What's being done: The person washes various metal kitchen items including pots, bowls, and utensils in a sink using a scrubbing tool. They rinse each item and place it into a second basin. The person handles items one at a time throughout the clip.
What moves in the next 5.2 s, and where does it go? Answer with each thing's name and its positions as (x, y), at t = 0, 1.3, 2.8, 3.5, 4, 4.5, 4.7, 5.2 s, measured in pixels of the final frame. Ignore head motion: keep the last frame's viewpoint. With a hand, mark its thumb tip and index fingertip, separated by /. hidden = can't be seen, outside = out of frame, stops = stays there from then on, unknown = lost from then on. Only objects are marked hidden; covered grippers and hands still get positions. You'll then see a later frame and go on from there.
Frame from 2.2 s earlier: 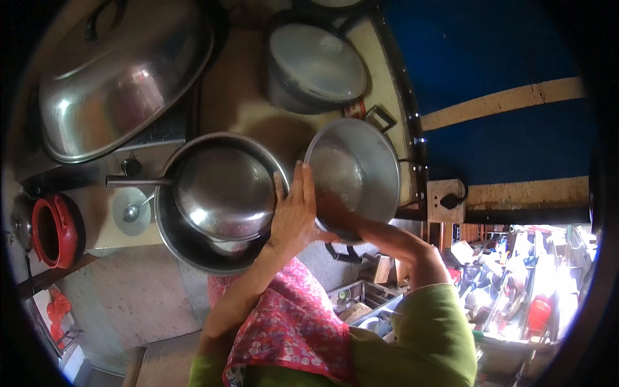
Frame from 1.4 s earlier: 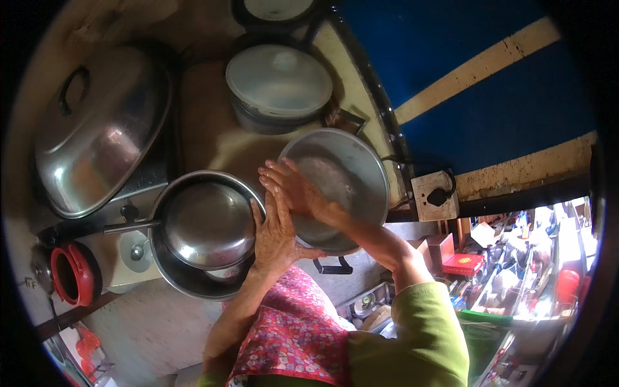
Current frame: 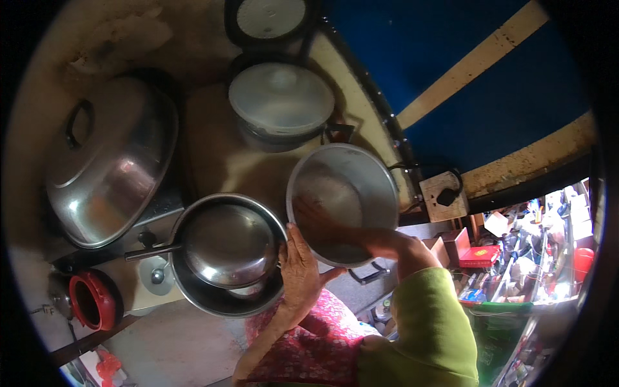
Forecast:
large aluminium pot with black handles: (342, 204) (340, 194) (343, 191) (348, 188) (343, 192) (353, 185) (342, 189) (341, 193)
left hand: (345, 272)/(291, 225) (339, 259)/(298, 217) (342, 256)/(296, 212) (344, 251)/(292, 208) (342, 253)/(296, 211) (343, 254)/(295, 211) (343, 253)/(296, 210) (283, 297)/(271, 251)
right hand: (299, 215)/(294, 197) (354, 226)/(360, 215) (318, 257)/(312, 245) (381, 196)/(375, 185) (336, 240)/(333, 233) (331, 143)/(325, 148) (307, 186)/(302, 190) (375, 217)/(389, 230)

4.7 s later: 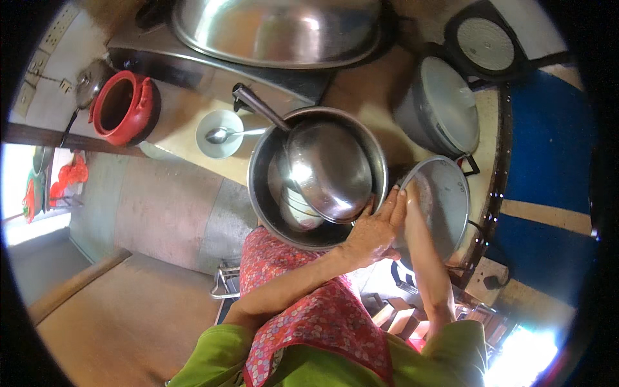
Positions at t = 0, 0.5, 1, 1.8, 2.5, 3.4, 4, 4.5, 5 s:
large aluminium pot with black handles: (432, 211) (425, 212) (417, 209) (442, 201) (445, 177) (427, 181) (466, 205) outside hidden
wide shallow steel dish: (329, 169) (329, 169) (348, 179) (258, 181) (228, 205) (261, 235) (274, 244) (272, 290) (296, 271)
left hand: (395, 257)/(401, 194) (335, 253)/(379, 211) (328, 182)/(351, 168) (198, 217)/(199, 203) (176, 220)/(180, 209) (211, 229)/(213, 212) (224, 232)/(228, 226) (228, 249)/(229, 222) (248, 265)/(249, 248)
right hand: (403, 182)/(394, 181) (430, 252)/(428, 270) (412, 258)/(407, 253) (468, 260)/(469, 250) (505, 214)/(512, 204) (478, 240)/(503, 209) (443, 319)/(465, 332) (440, 380)/outside outside

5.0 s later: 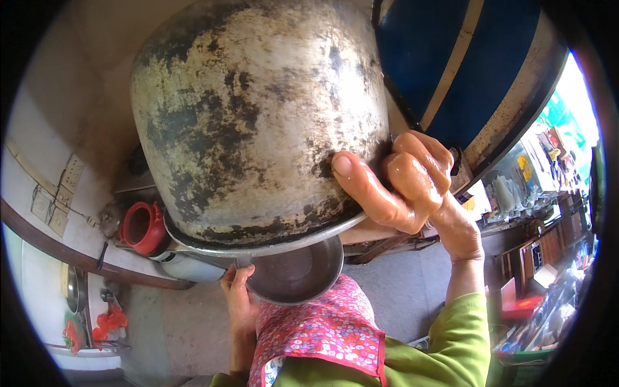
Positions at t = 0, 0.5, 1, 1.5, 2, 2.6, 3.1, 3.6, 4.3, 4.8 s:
large aluminium pot with black handles: (261, 131) (298, 131) (300, 127) (287, 127) (298, 124) (369, 167) (374, 188) (374, 191) (333, 172) (333, 172)
wide shallow steel dish: (293, 271) (290, 290) (282, 295) (275, 300) (272, 290) (236, 223) (238, 194) (254, 189) (282, 174) (271, 186)
left hand: (249, 269)/(247, 260) (200, 231)/(192, 215) (196, 237)/(184, 222) (194, 235)/(180, 218) (208, 226)/(194, 198) (194, 233)/(191, 206) (208, 220)/(203, 208) (239, 222)/(229, 209) (285, 220)/(287, 203) (280, 203)/(278, 202)
right hand: (336, 179)/(333, 166) (345, 190)/(328, 197) (339, 221)/(316, 221) (324, 214)/(299, 209) (330, 195)/(313, 179) (428, 205)/(437, 178) (421, 221)/(422, 210) (420, 219)/(421, 227) (327, 191)/(325, 176) (305, 189)/(302, 186)

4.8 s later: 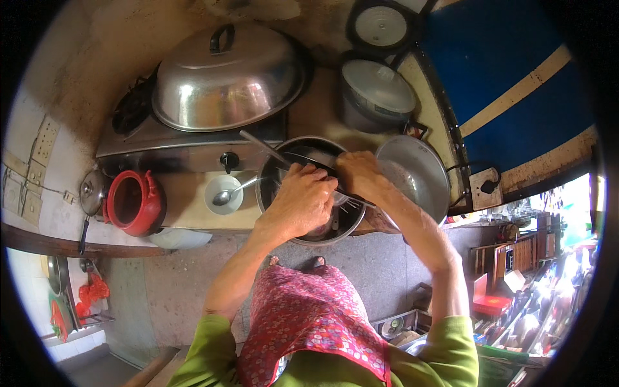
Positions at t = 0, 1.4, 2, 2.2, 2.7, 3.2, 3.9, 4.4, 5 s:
wide shallow steel dish: (324, 169) (435, 164) (406, 196) (412, 191) stops
small steel bowl: hidden hidden hidden hidden hidden (320, 159) (430, 164) (413, 189) (413, 189)
medium shallow steel dish: hidden hidden hidden hidden hidden hidden (288, 166) (286, 155) (324, 184)
deep rimmed steel bowl: hidden (341, 174) (327, 161) (317, 160) (314, 177) (311, 179) (298, 162) (298, 144) (315, 165)
long-handled steel ladle: (268, 149) (268, 149) (268, 149) (268, 149) (318, 159) (281, 156) stops
left hand: (337, 195)/(333, 193) (301, 207)/(303, 194) (310, 167)/(309, 165) (315, 181)/(313, 178) (295, 177)/(290, 180) (302, 176)/(292, 178) (300, 185)/(298, 181) (260, 186)/(266, 196) (274, 182)/(264, 170)
right hand: (351, 175)/(346, 169) (460, 188)/(463, 179) (414, 191)/(421, 177) (346, 176)/(346, 156) (346, 183)/(346, 183) (342, 178)/(345, 157) (437, 188)/(435, 194) (415, 177)/(421, 175) (360, 181)/(366, 176)

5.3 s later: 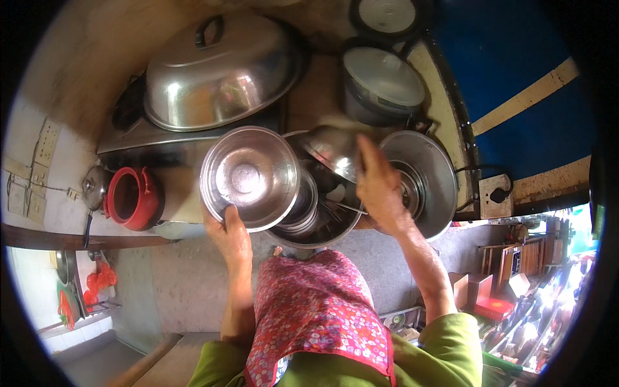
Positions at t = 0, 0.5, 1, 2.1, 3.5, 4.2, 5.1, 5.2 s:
medium shallow steel dish: (334, 152) (332, 169) (355, 182) (310, 199) (404, 202) stops
deep rimmed steel bowl: (250, 178) (243, 207) (239, 210) (225, 209) (319, 157) (355, 179) (320, 158) (317, 157)
small steel bowl: (303, 196) (303, 196) (303, 196) hidden (286, 197) (293, 194) (317, 185) (316, 189)
left hand: (231, 205)/(223, 189) (219, 226)/(220, 221) (217, 229)/(223, 226) (214, 234)/(217, 230) (311, 233)/(300, 220) (281, 200)/(282, 192) (294, 177)/(301, 169) (294, 176)/(300, 167)
right hand: (363, 168)/(366, 135) (344, 149)/(339, 140) (364, 170)/(371, 165) (343, 188)/(347, 172) (348, 167)/(357, 151) (377, 157)/(382, 157) (362, 168)/(363, 141) (360, 171)/(360, 142)

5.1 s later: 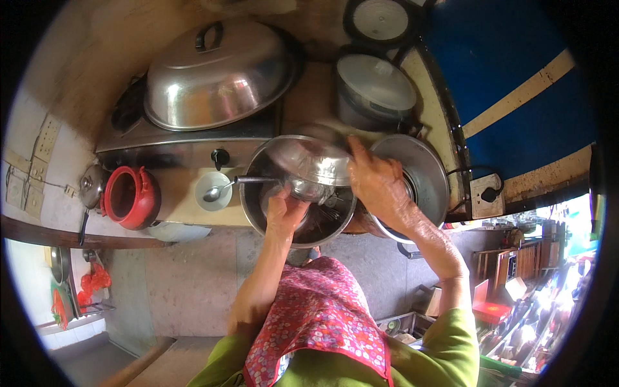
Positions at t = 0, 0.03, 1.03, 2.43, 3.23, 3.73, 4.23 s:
wide shallow steel dish: (396, 200) (396, 200) (396, 200) (344, 165) (416, 133) (388, 198) (398, 205)
medium shallow steel dish: (393, 201) (393, 201) (393, 201) (348, 180) (418, 143) (387, 193) (397, 183)
deep rimmed steel bowl: (311, 159) (308, 158) (401, 181) (347, 191) (422, 148) (388, 191) (398, 175)
small steel bowl: (309, 187) (308, 190) (302, 177) (303, 199) (285, 191) (314, 176) (390, 176)
left hand: (287, 180)/(294, 172) (287, 179)/(294, 170) (271, 180)/(280, 172) (280, 201)/(282, 197) (266, 207)/(262, 199) (311, 214)/(309, 203) (364, 228)/(379, 208)
right hand: (352, 169)/(353, 143) (350, 172)/(350, 144) (421, 184)/(426, 187) (401, 180)/(404, 153) (451, 163)/(456, 144) (403, 191)/(412, 188) (416, 175)/(422, 167)

